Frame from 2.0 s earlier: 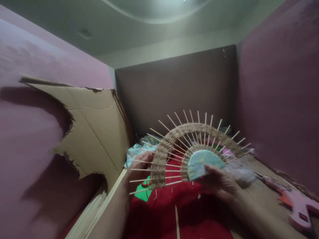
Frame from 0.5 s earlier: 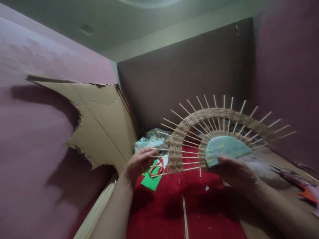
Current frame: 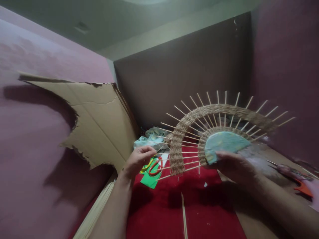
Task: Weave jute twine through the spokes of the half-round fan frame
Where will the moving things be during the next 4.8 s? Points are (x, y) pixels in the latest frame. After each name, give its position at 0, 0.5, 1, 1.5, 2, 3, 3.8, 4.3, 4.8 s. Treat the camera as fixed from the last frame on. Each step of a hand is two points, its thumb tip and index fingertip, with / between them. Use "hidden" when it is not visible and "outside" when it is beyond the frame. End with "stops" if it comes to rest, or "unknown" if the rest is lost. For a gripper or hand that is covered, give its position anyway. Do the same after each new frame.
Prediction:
jute twine strand: (162, 148) (162, 145) (159, 155) (163, 165) (164, 162) (163, 154) (168, 150) (165, 150) (163, 156)
left hand: (156, 152)/(154, 155) (160, 151)/(158, 146) (152, 151)/(154, 154) (165, 162)/(165, 161) (164, 161)/(164, 161) (157, 157)/(160, 158) (166, 159)/(168, 152) (166, 155)/(160, 140) (157, 156)/(158, 161)
right hand: (216, 153)/(213, 150) (213, 152)/(209, 149) (214, 155)/(212, 151) (213, 155)/(213, 152) (214, 153)/(214, 150) (216, 149)/(215, 145) (215, 149)/(213, 144) (216, 148)/(220, 146) (219, 148)/(221, 143)

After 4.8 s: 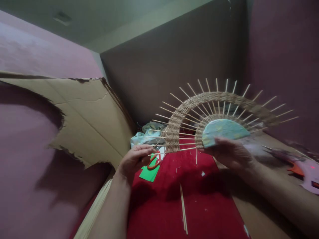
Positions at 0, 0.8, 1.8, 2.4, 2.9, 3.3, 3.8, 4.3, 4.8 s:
half-round woven fan frame: (218, 118) (221, 118) (222, 116) (213, 122) (198, 135) (202, 138) (204, 140) stops
jute twine strand: (159, 149) (169, 151) (161, 146) hidden hidden hidden hidden (165, 174) (165, 168)
left hand: (153, 150)/(154, 155) (166, 153)/(168, 155) (159, 146)/(160, 148) (171, 157)/(172, 159) unknown
right hand: (215, 138)/(216, 132) (214, 137)/(215, 132) (212, 139)/(209, 135) (213, 142)/(212, 138) (205, 151)/(206, 145) (194, 163)/(189, 162) (190, 170)/(181, 168) (189, 175)/(182, 170) (190, 175)/(184, 170)

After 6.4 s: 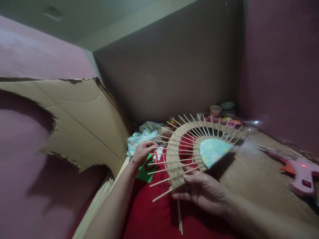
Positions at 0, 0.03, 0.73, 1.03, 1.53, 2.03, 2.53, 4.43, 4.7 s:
jute twine strand: (162, 153) (163, 153) (160, 146) (158, 146) (162, 150) (167, 136) (164, 135) hidden hidden
left hand: (159, 146)/(157, 149) (159, 146)/(157, 148) (154, 137)/(153, 139) (154, 136)/(152, 141) (164, 139)/(162, 142) (169, 134)/(167, 136) (166, 127)/(165, 129) (181, 134)/(179, 131) unknown
right hand: (185, 180)/(177, 172) (185, 180)/(177, 172) (185, 179)/(176, 171) (185, 180)/(174, 169) (185, 181)/(174, 170) (185, 183)/(171, 168) (185, 185)/(170, 169) (186, 188)/(170, 170) (186, 188)/(172, 170)

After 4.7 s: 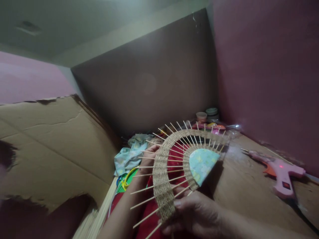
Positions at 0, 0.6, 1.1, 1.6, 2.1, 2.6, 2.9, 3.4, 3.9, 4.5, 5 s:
half-round woven fan frame: (189, 151) (189, 152) (187, 152) (186, 151) (182, 162) (177, 177) (175, 184) (172, 185) (165, 199) (174, 183) (174, 181)
jute twine strand: hidden (149, 145) (156, 146) hidden hidden hidden (137, 173) (150, 167) (152, 166) (155, 157) (145, 156)
right hand: (177, 213)/(161, 193) (177, 214)/(159, 193) (174, 217)/(157, 193) (170, 209)/(160, 204) (174, 227)/(160, 216) (152, 127)/(144, 128) (152, 167)/(143, 168) (158, 161)/(159, 166) (159, 163)/(159, 167) (162, 150)/(163, 151) (146, 140)/(149, 142)

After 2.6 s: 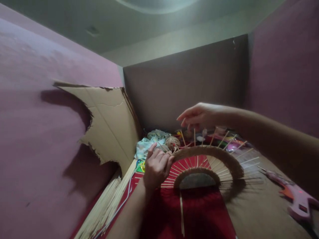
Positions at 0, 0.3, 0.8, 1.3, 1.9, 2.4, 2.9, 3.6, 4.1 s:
half-round woven fan frame: (196, 166) (194, 169) (193, 169) (192, 171) (195, 168) (194, 167) (195, 167) stops
jute twine strand: hidden (168, 152) (177, 152) (180, 151) (183, 145) (179, 140) (190, 147) (196, 148) (198, 138)
left hand: (171, 159)/(173, 158) (171, 164)/(172, 165) (172, 162)/(174, 161) (173, 165)/(174, 155) (181, 152)/(185, 157) (180, 151)/(183, 158) (180, 151)/(183, 154) (192, 150)/(194, 152) (192, 148)/(193, 157)
right hand: (187, 122)/(179, 122) (182, 150)/(173, 150) (185, 149)/(184, 153) (186, 150)/(185, 153) (191, 141)/(190, 142) (183, 129)/(184, 132) (202, 143)/(202, 143) (205, 149)/(206, 149) (207, 130)/(209, 130)

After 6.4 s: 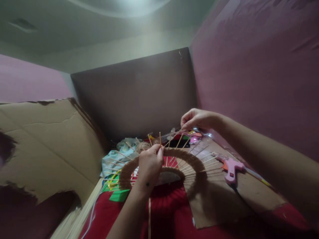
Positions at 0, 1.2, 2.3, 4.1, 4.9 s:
half-round woven fan frame: (164, 165) (163, 164) (155, 159) (151, 159) (150, 157)
jute twine strand: (172, 138) (178, 146) (177, 138) (182, 140) (181, 141)
left hand: (162, 147)/(165, 156) (174, 153)/(173, 143) (165, 142)/(167, 146) stops
right hand: (183, 131)/(185, 130) (186, 149)/(182, 149) (189, 135)/(190, 136) (191, 137)/(191, 138) (194, 138)/(195, 138)

